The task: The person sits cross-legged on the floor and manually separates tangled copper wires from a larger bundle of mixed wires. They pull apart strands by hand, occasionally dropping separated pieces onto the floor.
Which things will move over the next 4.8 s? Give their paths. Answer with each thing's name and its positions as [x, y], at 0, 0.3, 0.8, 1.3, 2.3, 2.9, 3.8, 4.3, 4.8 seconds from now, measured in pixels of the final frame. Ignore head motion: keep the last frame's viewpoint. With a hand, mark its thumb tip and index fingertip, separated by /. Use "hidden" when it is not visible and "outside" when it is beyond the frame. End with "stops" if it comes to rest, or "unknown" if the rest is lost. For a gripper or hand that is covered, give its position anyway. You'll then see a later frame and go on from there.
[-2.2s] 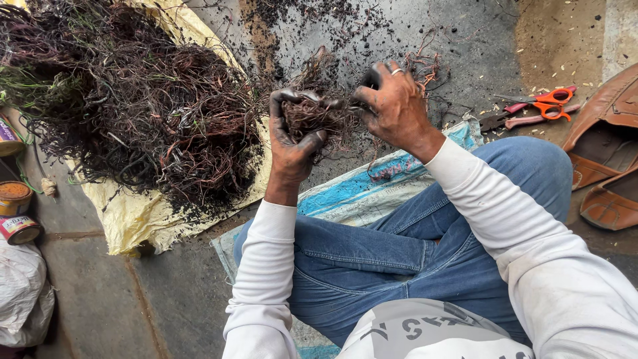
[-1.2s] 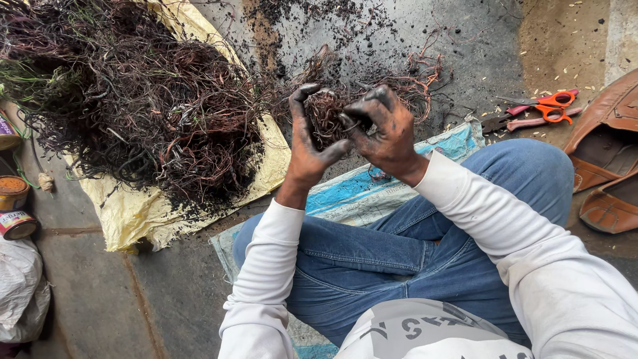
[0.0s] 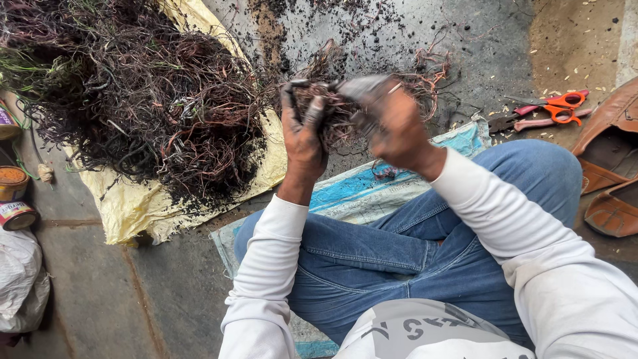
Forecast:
handful of tangled copper wires: [325, 112] [315, 110] [321, 116] [326, 113] [318, 115] [293, 105] [326, 101] [310, 109] [317, 122]
left hand: [318, 102]/[303, 81] [312, 101]/[291, 82] [310, 101]/[299, 78] [332, 107]/[312, 80] [311, 98]/[294, 75] [270, 92]/[276, 84] [359, 113]/[321, 79] [324, 121]/[320, 93] [325, 133]/[322, 97]
right hand: [355, 112]/[345, 85] [351, 123]/[329, 110] [376, 96]/[362, 78] [374, 92]/[372, 93] [396, 66]/[385, 64] [345, 168]/[337, 146] [353, 134]/[342, 84] [359, 94]/[355, 69] [363, 97]/[360, 98]

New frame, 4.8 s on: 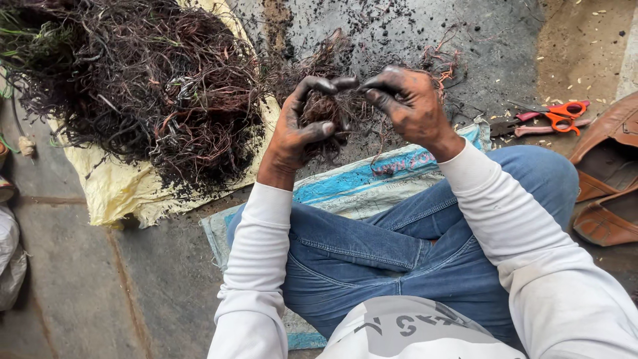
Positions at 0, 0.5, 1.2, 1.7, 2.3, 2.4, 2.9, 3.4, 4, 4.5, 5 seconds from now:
handful of tangled copper wires: [323, 115] [276, 116] [206, 116] [126, 140] [26, 178] [23, 176] [23, 162] [33, 186] [69, 226] [97, 155] [109, 83]
long dark wire strand: [357, 89] [349, 83] [287, 63] [205, 79] [97, 124] [93, 124] [56, 122] [81, 166] [122, 141] [163, 115] hidden
left hand: [331, 126]/[329, 90] [271, 126]/[257, 93] [182, 110]/[156, 82] [94, 146]/[82, 128] outside outside outside outside/[4, 178] [5, 233]/[10, 209] [57, 145]/[52, 128] [70, 88]/[94, 55]
right hand: [369, 93]/[366, 94] [380, 84]/[382, 77] [429, 49]/[429, 48] [482, 25]/[480, 16] [511, 16]/[507, 6] [506, 17]/[507, 6] [624, 14]/outside [613, 21]/[614, 6] outside outside [420, 99]/[372, 78]

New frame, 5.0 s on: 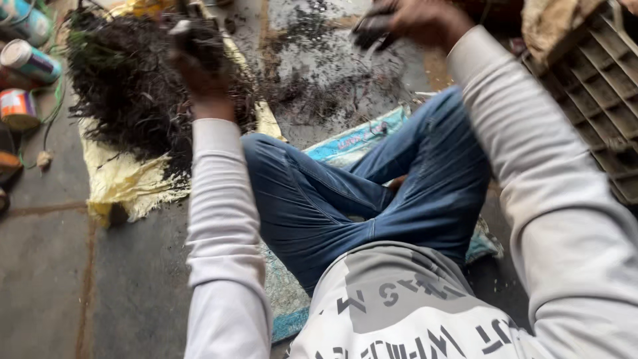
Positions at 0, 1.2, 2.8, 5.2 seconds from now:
handful of tangled copper wires: [202, 48] [275, 97] [259, 106] [258, 126]
long dark wire strand: hidden [317, 48] [401, 18] hidden
left hand: [184, 40]/[203, 33] [280, 99]/[270, 83] [272, 103]/[260, 94] [266, 117]/[251, 129]
right hand: [366, 34]/[346, 40] [350, 6]/[344, 5] outside outside

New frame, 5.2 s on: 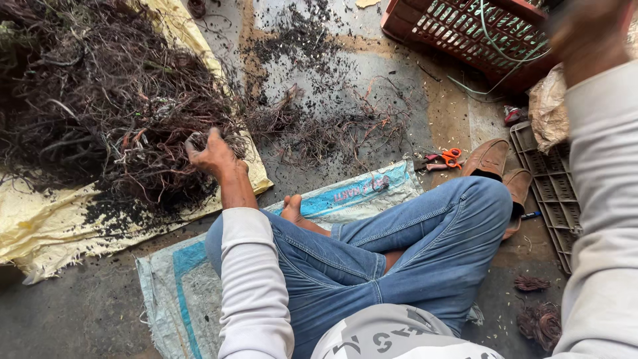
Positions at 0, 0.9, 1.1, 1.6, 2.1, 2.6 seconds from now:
handful of tangled copper wires: [202, 143] [223, 133] [230, 127] [250, 133] [246, 137] [251, 143]
left hand: [218, 134]/[190, 142] [238, 128]/[227, 123] [247, 124]/[235, 118] [249, 124]/[233, 114] [231, 121]/[220, 115] [229, 123]/[226, 116]

